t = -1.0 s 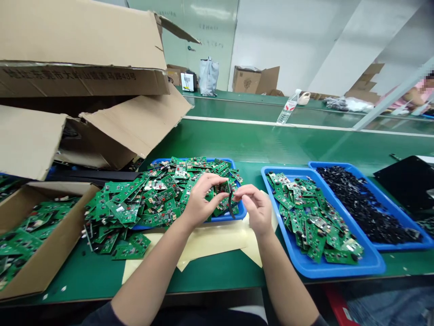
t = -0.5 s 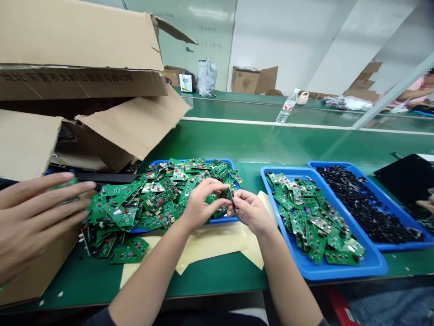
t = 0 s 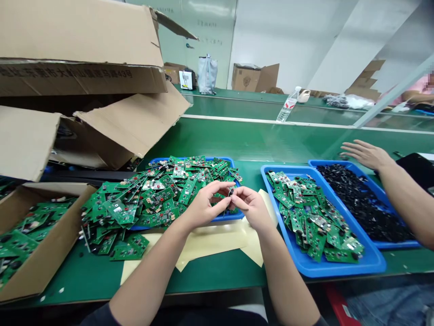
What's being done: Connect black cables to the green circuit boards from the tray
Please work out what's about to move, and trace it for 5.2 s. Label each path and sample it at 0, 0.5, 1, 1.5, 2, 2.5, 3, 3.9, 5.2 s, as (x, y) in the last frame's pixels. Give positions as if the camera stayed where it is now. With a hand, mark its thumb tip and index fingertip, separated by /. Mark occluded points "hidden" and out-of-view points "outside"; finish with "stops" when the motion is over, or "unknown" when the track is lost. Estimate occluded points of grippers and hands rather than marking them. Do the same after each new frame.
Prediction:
green circuit board: (229, 195) (229, 203) (229, 197) (230, 194) hidden hidden hidden hidden hidden
thin black strip: (230, 210) (231, 214) (234, 191) (237, 170) (275, 164) (249, 156) (228, 150) (234, 172) (224, 193)
left hand: (230, 200)/(237, 187) (227, 200)/(235, 198) (223, 192)/(231, 186) (222, 187)/(225, 186) (227, 188)/(226, 175) (222, 186)/(224, 176) (219, 187)/(223, 182) (216, 185)/(224, 182) (226, 186)/(223, 193)
right hand: (230, 197)/(233, 200) (229, 201)/(232, 206) (236, 195)/(242, 196) (228, 199)/(239, 172) (264, 193)/(277, 170) (305, 198)/(308, 190) (220, 179)/(227, 152) (245, 176)/(245, 171) (229, 189)/(229, 191)

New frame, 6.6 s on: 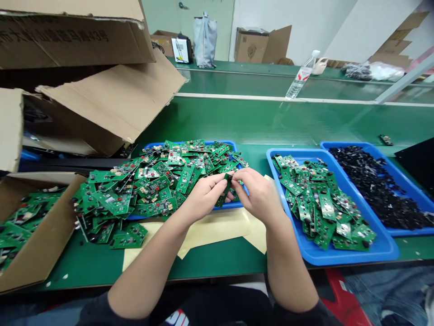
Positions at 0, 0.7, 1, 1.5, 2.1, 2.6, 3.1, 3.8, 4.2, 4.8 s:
left hand: (230, 182)/(240, 187) (230, 183)/(230, 195) (229, 179)/(230, 195) (229, 176)/(234, 175) (231, 183)/(240, 178) (232, 181)/(226, 197) (231, 183)/(232, 196) (227, 181)/(233, 165) (231, 188)/(238, 171) (234, 186)/(238, 169)
right hand: (236, 181)/(230, 185) (233, 183)/(231, 188) (235, 180)/(233, 181) (233, 179)/(230, 186) (239, 173)/(239, 178) (236, 176)/(234, 180) (234, 176)/(232, 179) (234, 183)/(235, 192) (233, 181)/(239, 190) (238, 177)/(237, 180)

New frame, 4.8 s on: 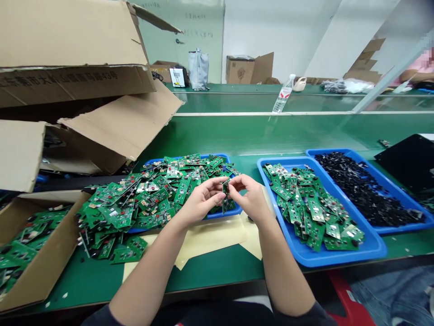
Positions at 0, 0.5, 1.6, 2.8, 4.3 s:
green circuit board: (226, 194) (225, 195) (228, 192) (223, 185) (220, 196)
left hand: (227, 194)/(230, 179) (225, 195)/(231, 185) (229, 200)/(231, 189) (221, 189)/(223, 179) (224, 191)/(226, 192)
right hand: (230, 186)/(230, 189) (236, 185)/(226, 182) (233, 188)/(233, 191) (225, 190)/(227, 193) (227, 185)/(225, 180)

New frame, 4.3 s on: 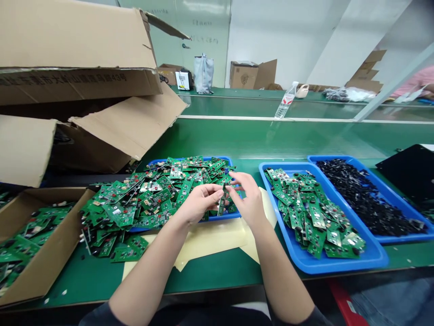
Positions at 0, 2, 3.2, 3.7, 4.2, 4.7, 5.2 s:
black rectangular sheet: hidden hidden hidden hidden (227, 240) (225, 284) (219, 287)
left hand: (227, 193)/(228, 194) (97, 187)/(100, 182) (122, 165)/(116, 159) (67, 140)/(75, 143) (233, 307)/(234, 285) (206, 254)/(201, 252) (216, 266)/(204, 261)

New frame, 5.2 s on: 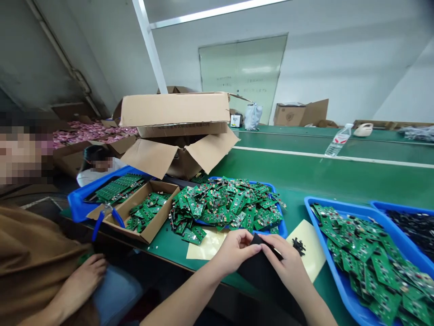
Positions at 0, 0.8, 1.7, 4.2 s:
black rectangular sheet: (264, 272) (273, 268) (273, 273) (249, 253)
left hand: (266, 249)/(253, 249) (260, 239)/(261, 241) (256, 238)/(259, 245) (224, 231)/(222, 235)
right hand: (263, 246)/(257, 238) (261, 234)/(256, 235) (257, 233)/(255, 239) unknown

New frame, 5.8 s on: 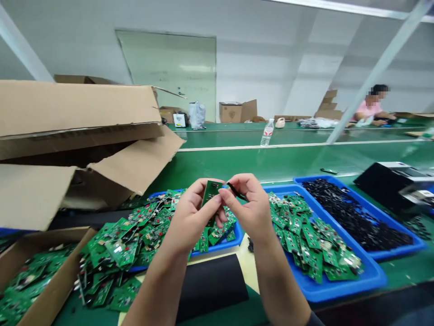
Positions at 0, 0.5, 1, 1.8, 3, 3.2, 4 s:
green circuit board: (212, 195) (212, 197) (217, 204) (219, 206) (218, 210) (220, 215) (208, 200)
thin black strip: (235, 191) (231, 193) (242, 197) (238, 200) (248, 198) (246, 195) (241, 183)
left hand: (226, 196)/(223, 189) (224, 193)/(225, 194) (219, 194)/(228, 189) (221, 194)/(227, 185) (225, 190)/(222, 203) (231, 197)/(225, 210) (218, 205)/(223, 195)
right hand: (222, 191)/(228, 189) (231, 197)/(224, 176) (231, 195)/(227, 196) (228, 195)/(223, 197) (235, 195)/(227, 198) (238, 201)/(233, 206) unknown

